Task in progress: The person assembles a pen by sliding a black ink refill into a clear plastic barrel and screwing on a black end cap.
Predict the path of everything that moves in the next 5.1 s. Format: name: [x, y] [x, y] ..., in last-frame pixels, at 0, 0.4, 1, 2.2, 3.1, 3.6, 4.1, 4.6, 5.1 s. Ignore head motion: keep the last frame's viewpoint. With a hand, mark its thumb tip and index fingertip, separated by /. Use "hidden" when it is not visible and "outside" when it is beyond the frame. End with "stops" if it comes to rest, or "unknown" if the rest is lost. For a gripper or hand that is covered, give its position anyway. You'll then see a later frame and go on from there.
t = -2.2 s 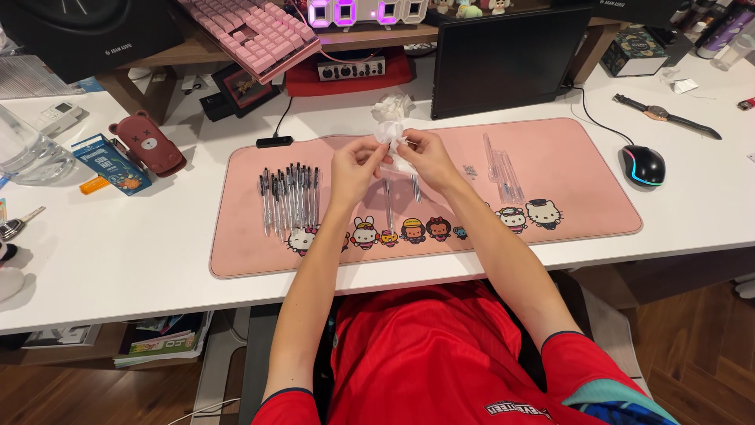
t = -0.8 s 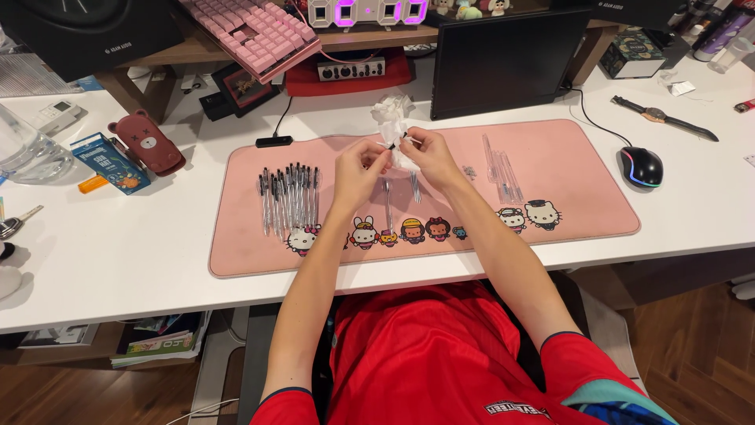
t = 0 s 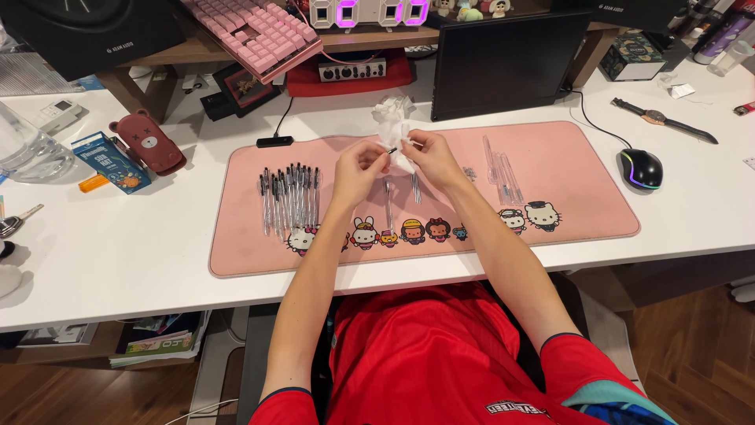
white wiping tissue: [399, 144] [399, 144] [408, 126] [395, 157] [396, 156] [400, 144] [402, 131] [401, 138] [401, 142]
black pen cap: [392, 150] [391, 150] [381, 137] [387, 155] [388, 153] [389, 145] [387, 138] [388, 145] [378, 139]
left hand: [389, 156]/[388, 152] [385, 149]/[384, 148] [367, 138]/[369, 138] [385, 149]/[386, 147] [384, 150]/[386, 148] [377, 144]/[379, 142] [383, 145]/[380, 136] [393, 152]/[387, 140] [365, 137]/[365, 132]
right hand: [395, 144]/[397, 142] [395, 144]/[405, 147] [415, 128]/[413, 126] [390, 154]/[394, 155] [392, 149]/[398, 153] [397, 138]/[397, 143] [401, 135]/[396, 129] [402, 138]/[405, 142] [398, 140]/[401, 141]

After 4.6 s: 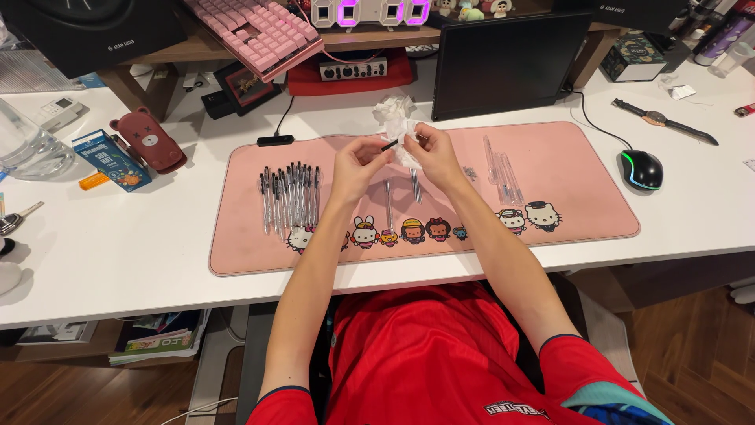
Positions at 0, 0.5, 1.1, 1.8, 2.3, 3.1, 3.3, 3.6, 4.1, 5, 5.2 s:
white wiping tissue: [402, 138] [403, 141] [391, 142] [397, 138] [406, 127] [400, 142] [400, 143] [400, 141] [400, 141] [420, 117] [426, 112]
black pen cap: [389, 145] [379, 139] [382, 146] [385, 154] [382, 140] [391, 148] [392, 147] [390, 148] [387, 148] [361, 132] [382, 144]
left hand: [394, 152]/[387, 140] [366, 137]/[365, 132] [393, 156]/[374, 144] [379, 141]/[377, 148] [373, 140]/[381, 157] [389, 154]/[388, 157] [391, 151]/[387, 154] [382, 145]/[389, 166] [393, 154]/[387, 151] [361, 137]/[365, 141] [375, 149]/[379, 150]
right hand: [403, 138]/[405, 142] [399, 140]/[401, 141] [391, 149]/[394, 149] [397, 149]/[397, 145] [409, 137]/[408, 130] [397, 147]/[399, 144] [399, 145]/[398, 142] [399, 145]/[398, 140] [400, 145]/[400, 142] [420, 118]/[425, 114] [429, 111]/[437, 105]

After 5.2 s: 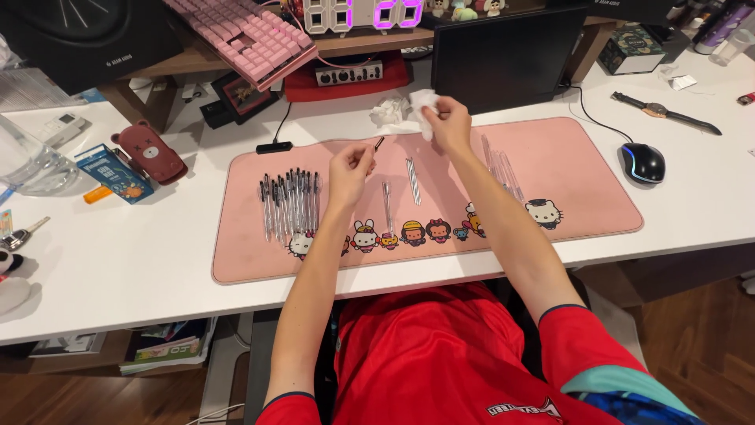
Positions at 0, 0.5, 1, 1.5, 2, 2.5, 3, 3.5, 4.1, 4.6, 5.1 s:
white wiping tissue: [421, 110] [409, 123] stops
black pen cap: [379, 144] [358, 139] [382, 143] [401, 131] [410, 130] [418, 132] [416, 134] [412, 136] [398, 148] [398, 148] [410, 128]
clear pen with black refill: [388, 207] [388, 207] [388, 207] [388, 205] [387, 173] [385, 176] [387, 175] [387, 176] [382, 179] [382, 179] [398, 159]
left hand: [372, 150]/[376, 150] [367, 142]/[368, 137] [386, 151]/[383, 146] [394, 193]/[378, 194] [393, 162]/[390, 163] [393, 164]/[397, 155] [394, 167]/[399, 156] [394, 166]/[399, 156] [391, 162]/[395, 153] [390, 162]/[394, 154] [395, 162]/[405, 159]
right hand: [425, 109]/[433, 103] [396, 130]/[394, 128] [392, 141]/[393, 137] [414, 129]/[410, 123] [423, 121]/[423, 114] [430, 116]/[430, 115] [425, 117]/[427, 114] [416, 123]/[418, 119] [403, 133]/[403, 129] [404, 134]/[401, 132] [416, 128]/[415, 113]

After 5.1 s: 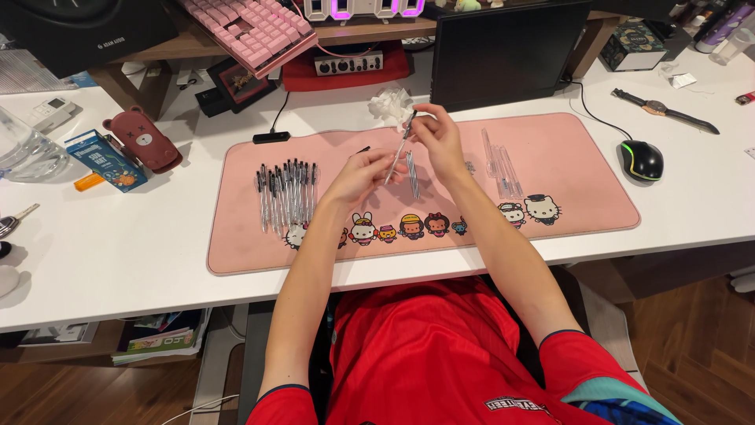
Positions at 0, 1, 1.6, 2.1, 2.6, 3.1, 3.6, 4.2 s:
black pen cap: [409, 122] [403, 119] [409, 121] [423, 120] [398, 135] [364, 179] [374, 137] [364, 125]
clear pen with black refill: [398, 153] [394, 153] [391, 147] [394, 124] [369, 134] [381, 155] [401, 124] [389, 126]
left hand: [394, 156]/[404, 154] [393, 157]/[400, 153] [386, 152]/[391, 147] [328, 121]/[370, 126] [367, 135]/[373, 129] [382, 139]/[391, 153] [354, 126]/[377, 132] [349, 126]/[352, 121]
right hand: [415, 122]/[415, 107] [398, 133]/[402, 107] [408, 123]/[402, 119] [416, 117]/[417, 122] [396, 139]/[400, 135] [396, 140]/[388, 141] [423, 114]/[421, 116] [408, 129]/[406, 129]

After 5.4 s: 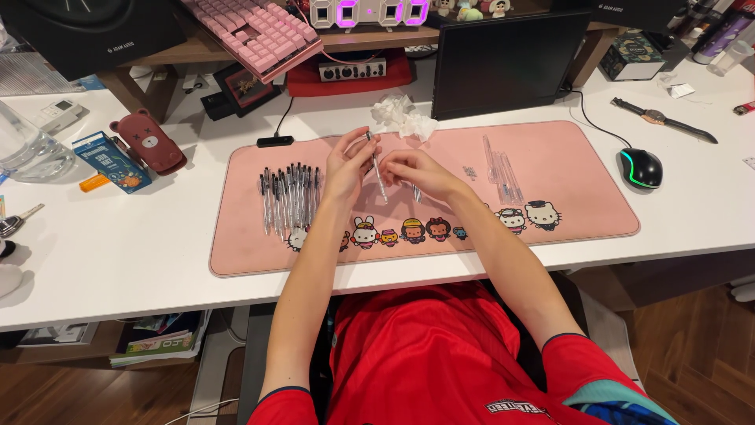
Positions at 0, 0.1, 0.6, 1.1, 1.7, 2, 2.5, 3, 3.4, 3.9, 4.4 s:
black pen cap: [370, 142] [374, 145] [375, 140] [384, 139] [405, 135] [405, 130] [407, 129] [387, 142] [373, 163] [360, 148] [347, 132]
clear pen with black refill: [377, 171] [386, 172] [387, 168] [390, 171] [379, 140] [375, 132] [378, 130] [359, 130] [371, 132] [401, 148] [373, 138]
left hand: [375, 143]/[366, 128] [375, 144]/[367, 128] [380, 147]/[369, 127] [386, 146]/[380, 130] [364, 139]/[371, 136] [323, 123]/[360, 127] [319, 124]/[359, 126] [370, 136]/[374, 131] [372, 139]/[380, 137] [397, 165]/[394, 149] [364, 136]/[360, 131]
right hand: [387, 165]/[378, 170] [387, 161]/[379, 167] [385, 159]/[381, 170] [384, 162]/[379, 160] [415, 127]/[412, 129] [418, 124]/[414, 127] [420, 123]/[416, 126] [397, 142]/[395, 136] [394, 145]/[389, 141] [412, 129]/[408, 133] [398, 142]/[396, 142]

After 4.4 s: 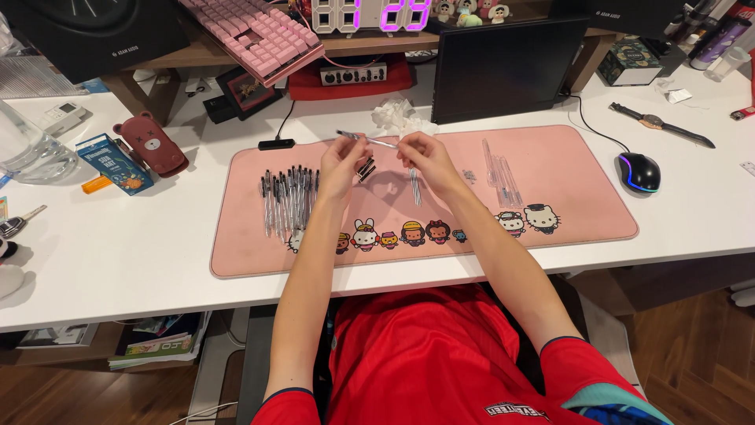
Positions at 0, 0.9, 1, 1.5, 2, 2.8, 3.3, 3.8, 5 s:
white wiping tissue: [415, 125] [415, 125] [415, 125] [415, 125] [415, 125] [415, 125] [415, 125] [396, 129] [385, 144]
black pen cap: [348, 135] [315, 147] hidden hidden hidden hidden hidden hidden hidden
clear pen with black refill: [374, 141] [315, 157] hidden hidden hidden hidden hidden hidden hidden
empty clear pen barrel: hidden hidden hidden hidden hidden [513, 176] [468, 128] [372, 127] [389, 134]
left hand: [365, 139]/[361, 134] [319, 160]/[312, 147] [302, 168]/[297, 157] [292, 179]/[285, 172] [360, 129]/[354, 142] [385, 160]/[379, 175] [391, 164]/[394, 169] [368, 151]/[381, 150] [384, 156]/[382, 162]
right hand: [398, 145]/[397, 145] [418, 128]/[412, 133] [419, 126]/[413, 132] [421, 123]/[414, 130] [496, 129]/[495, 130] [507, 184]/[526, 185] [473, 141]/[471, 122] [394, 119]/[390, 105] [383, 151]/[382, 138]

